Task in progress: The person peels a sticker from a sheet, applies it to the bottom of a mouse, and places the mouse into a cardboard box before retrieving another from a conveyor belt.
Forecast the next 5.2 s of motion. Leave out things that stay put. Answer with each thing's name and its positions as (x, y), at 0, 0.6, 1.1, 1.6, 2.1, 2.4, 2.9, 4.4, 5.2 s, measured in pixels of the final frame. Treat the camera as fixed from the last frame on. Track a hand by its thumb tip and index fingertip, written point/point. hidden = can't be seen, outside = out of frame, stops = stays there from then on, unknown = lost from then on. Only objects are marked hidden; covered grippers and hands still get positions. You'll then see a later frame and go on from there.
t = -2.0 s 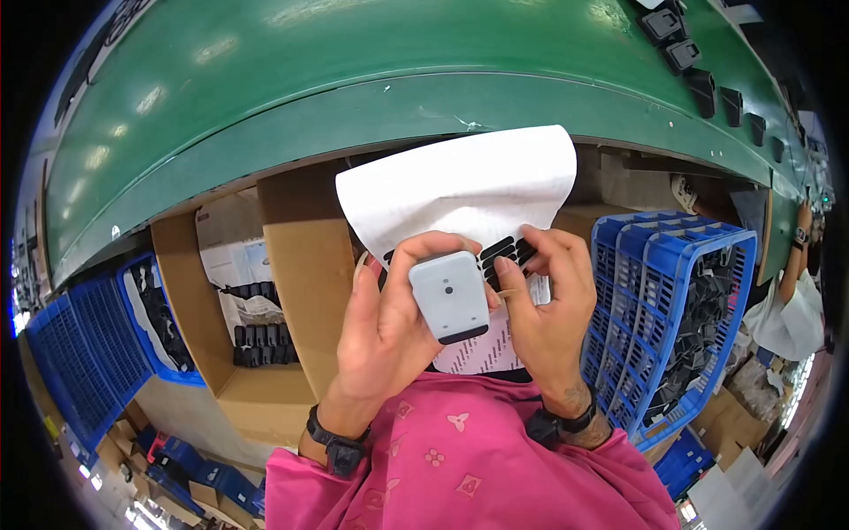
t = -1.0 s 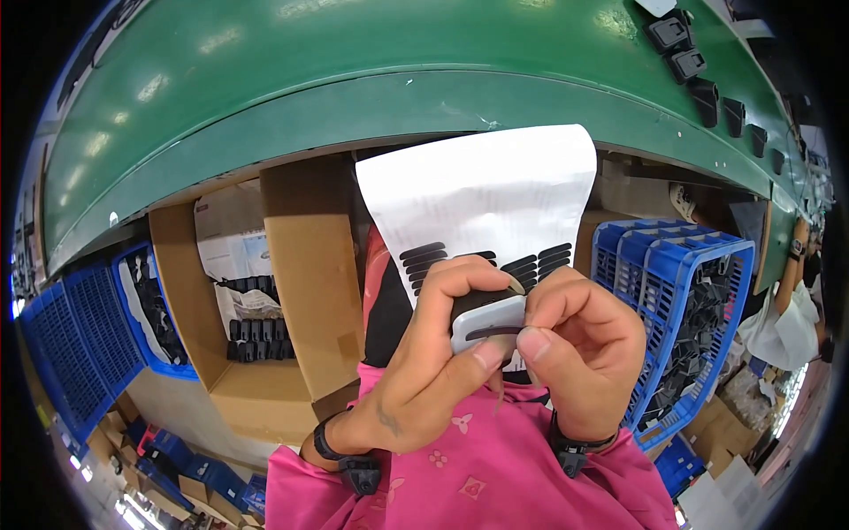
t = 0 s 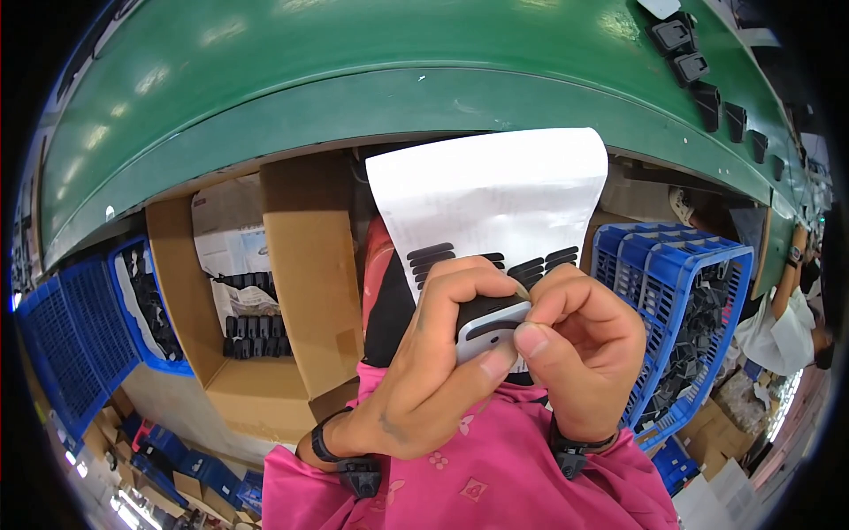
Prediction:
black mouse with gray base: (491, 329) (481, 328) (479, 329) (478, 325) (475, 333) (467, 338) (459, 337) (218, 330) (222, 327)
black oblong sticker: (492, 327) (482, 327) (480, 326) (477, 324) (477, 305) (464, 309) (452, 311) hidden hidden
left hand: (498, 357)/(507, 282) (472, 354)/(494, 285) (468, 354)/(490, 286) (468, 349)/(491, 283) (432, 293)/(498, 277) (420, 282)/(484, 258) (414, 280)/(480, 254) (221, 326)/(217, 329) (233, 329)/(225, 327)
right hand: (524, 333)/(537, 324) (512, 335)/(523, 324) (507, 335)/(523, 325) (505, 327)/(524, 317) (561, 285)/(539, 301) (493, 298)/(513, 307) (482, 289)/(500, 308) (692, 140)/(659, 129) (671, 156)/(679, 126)

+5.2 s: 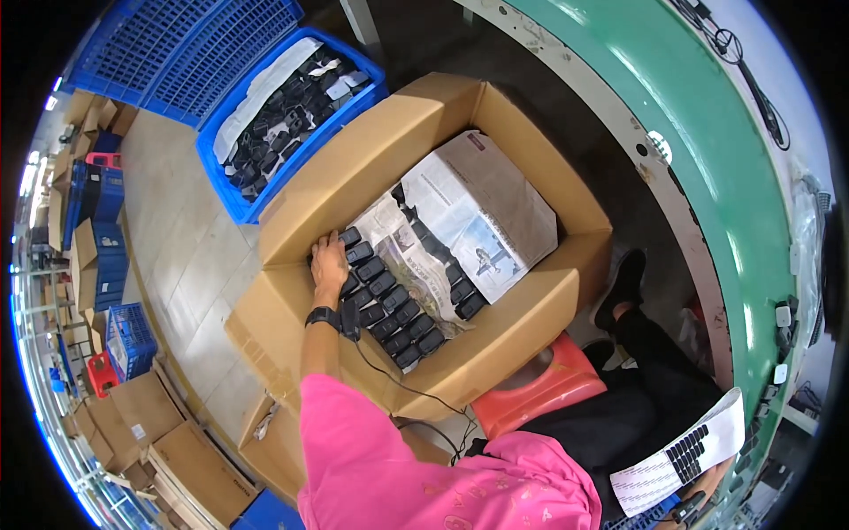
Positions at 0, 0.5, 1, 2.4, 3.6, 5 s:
left hand: (346, 245)/(338, 231) (382, 265)/(375, 251) (406, 322)/(404, 308) (723, 470)/(696, 464) (694, 481)/(705, 452) (684, 502)/(708, 477)
right hand: (722, 452)/(733, 442) (721, 461)/(730, 451) (722, 458)/(731, 442) (669, 508)/(703, 484) (697, 499)/(701, 495) (701, 499)/(703, 495)

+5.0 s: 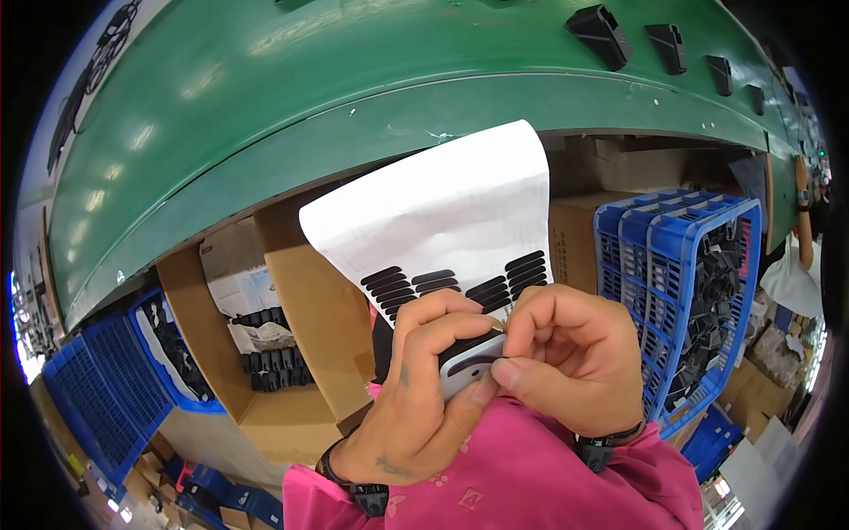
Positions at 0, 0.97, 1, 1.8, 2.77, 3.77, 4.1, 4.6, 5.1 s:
black mouse with gray base: (471, 363) (435, 353) (432, 359) (363, 324) (288, 355) (470, 372) (470, 373) (465, 368) (336, 330)
white sheet of black stickers: (440, 241) (440, 241) (440, 241) (466, 241) (461, 260) stops
black oblong sticker: (472, 363) (417, 328) (410, 338) hidden hidden hidden hidden hidden hidden
black oblong sticker: hidden hidden hidden hidden hidden (474, 369) (472, 369) (465, 360) (317, 305)
left hand: (493, 381)/(484, 317) (449, 362)/(421, 293) (451, 374)/(419, 303) (371, 334)/(364, 288) (297, 373)/(271, 307) (488, 391)/(454, 309) (488, 389)/(456, 314) (483, 387)/(449, 311) (312, 346)/(320, 287)
right hand: (508, 370)/(516, 353) (502, 364)/(506, 351) (490, 380)/(494, 359) (408, 303)/(415, 254) (457, 309)/(461, 304) (515, 370)/(521, 354) (512, 371)/(521, 353) (499, 357)/(512, 325) (660, 141)/(622, 145)

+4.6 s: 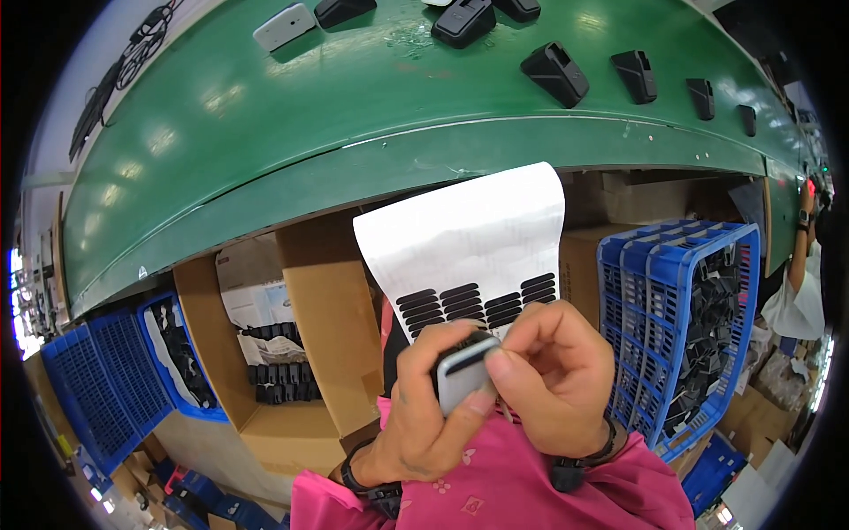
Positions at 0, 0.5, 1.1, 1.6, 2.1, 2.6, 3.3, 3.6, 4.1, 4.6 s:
black mouse with gray base: (467, 372) (351, 340) (311, 358) hidden hidden hidden hidden hidden hidden hidden
black mouse with gray base: (284, 26) (284, 26) (284, 26) (284, 26) (284, 26) (255, 41) (461, 315) (468, 306) (494, 340) hidden
black oblong sticker: (467, 362) (335, 317) hidden hidden hidden hidden hidden hidden hidden hidden
black oblong sticker: hidden hidden hidden hidden hidden hidden hidden (513, 296) (512, 335) (498, 339)
left hand: (483, 391)/(455, 321) (328, 353)/(338, 301) (322, 363)/(307, 357) (346, 345)/(334, 342) (266, 343)/(268, 346) (273, 48)/(258, 4) (481, 329)/(468, 265) (486, 324)/(473, 258) (506, 353)/(498, 294) unknown
right hand: (496, 360)/(508, 333) (652, 173)/(617, 178) (635, 131)/(621, 128) (582, 192)/(602, 142) (639, 170)/(644, 135) (614, 200)/(608, 197) (511, 312)/(524, 283) (528, 309)/(534, 302) (545, 339)/(547, 327) (533, 337)/(534, 328)

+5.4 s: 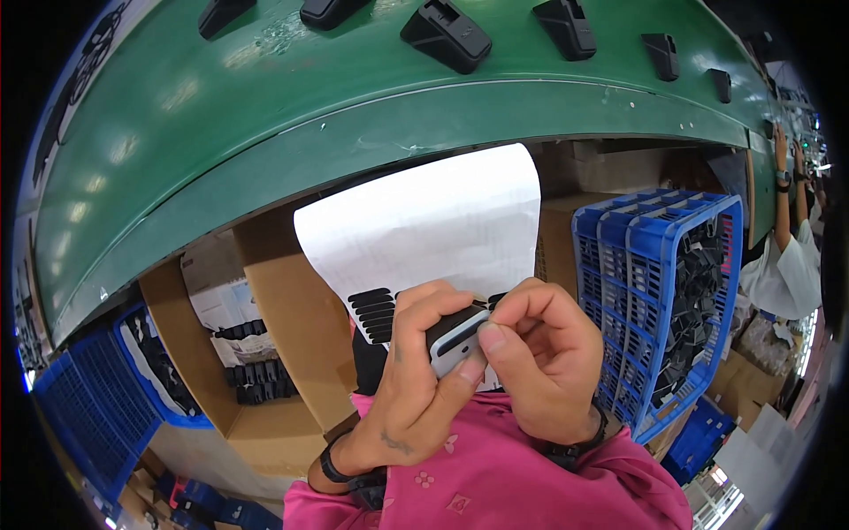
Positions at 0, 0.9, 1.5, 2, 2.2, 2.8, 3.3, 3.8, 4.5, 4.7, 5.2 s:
black mouse with gray base: hidden (435, 392) (371, 349) (343, 349) (305, 362) (431, 368) (446, 365) (442, 364) (432, 362) (425, 363) (298, 308)
white sheet of black stickers: (431, 249) (431, 249) (425, 264) (423, 272) (428, 282) stops
black oblong sticker: hidden hidden hidden (387, 328) (393, 332) (428, 384) (431, 381) (428, 379) (419, 371) (412, 354) hidden
right hand: (488, 335)/(498, 321) (464, 412)/(454, 371) (412, 316)/(402, 280) (411, 333)/(416, 324) (417, 344)/(424, 333) (466, 397)/(469, 377) (471, 389)/(475, 372) (465, 384)/(469, 368) (448, 369)/(457, 352) (467, 341)/(467, 319) (650, 150)/(611, 142)

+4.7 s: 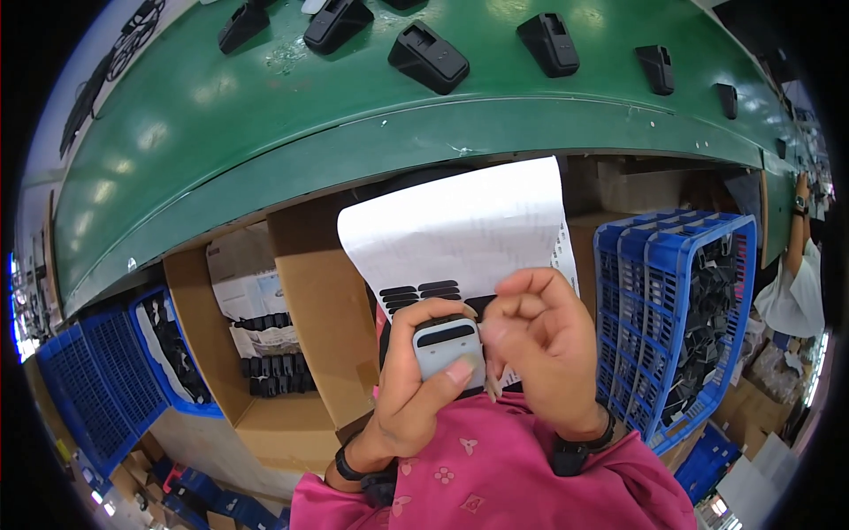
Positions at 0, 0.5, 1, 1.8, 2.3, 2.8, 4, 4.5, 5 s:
black mouse with gray base: (450, 355) (279, 331) (302, 340) hidden hidden hidden hidden hidden hidden
black mouse with gray base: hidden hidden (189, 13) (189, 13) (189, 13) (189, 13) (172, 29) (347, 278) (384, 309)
white sheet of black stickers: (460, 265) (460, 265) (460, 265) (460, 265) (460, 265) (460, 265) (460, 265) (446, 308) (453, 252)
black mouse shell: (338, 25) (338, 25) (338, 25) (338, 25) (338, 25) (431, 23) hidden hidden hidden
black mouse shell: (244, 28) (244, 28) (244, 28) (244, 28) (244, 28) (240, 8) outside outside outside
black mouse shell: hidden hidden hidden hidden (220, 7) outside hidden hidden hidden
left hand: (464, 359)/(450, 301) (267, 335)/(271, 308) (313, 344)/(294, 336) (310, 339)/(304, 342) (347, 43)/(292, 6) outside (171, 26)/(195, 34) (343, 266)/(357, 249) (407, 298)/(399, 292)
right hand: (498, 322)/(498, 303) (664, 164)/(629, 158) (634, 151)/(637, 122) (655, 130)/(631, 134) (491, 104)/(503, 41) (436, 81)/(422, 12) outside (494, 304)/(501, 274) (571, 260)/(572, 237)

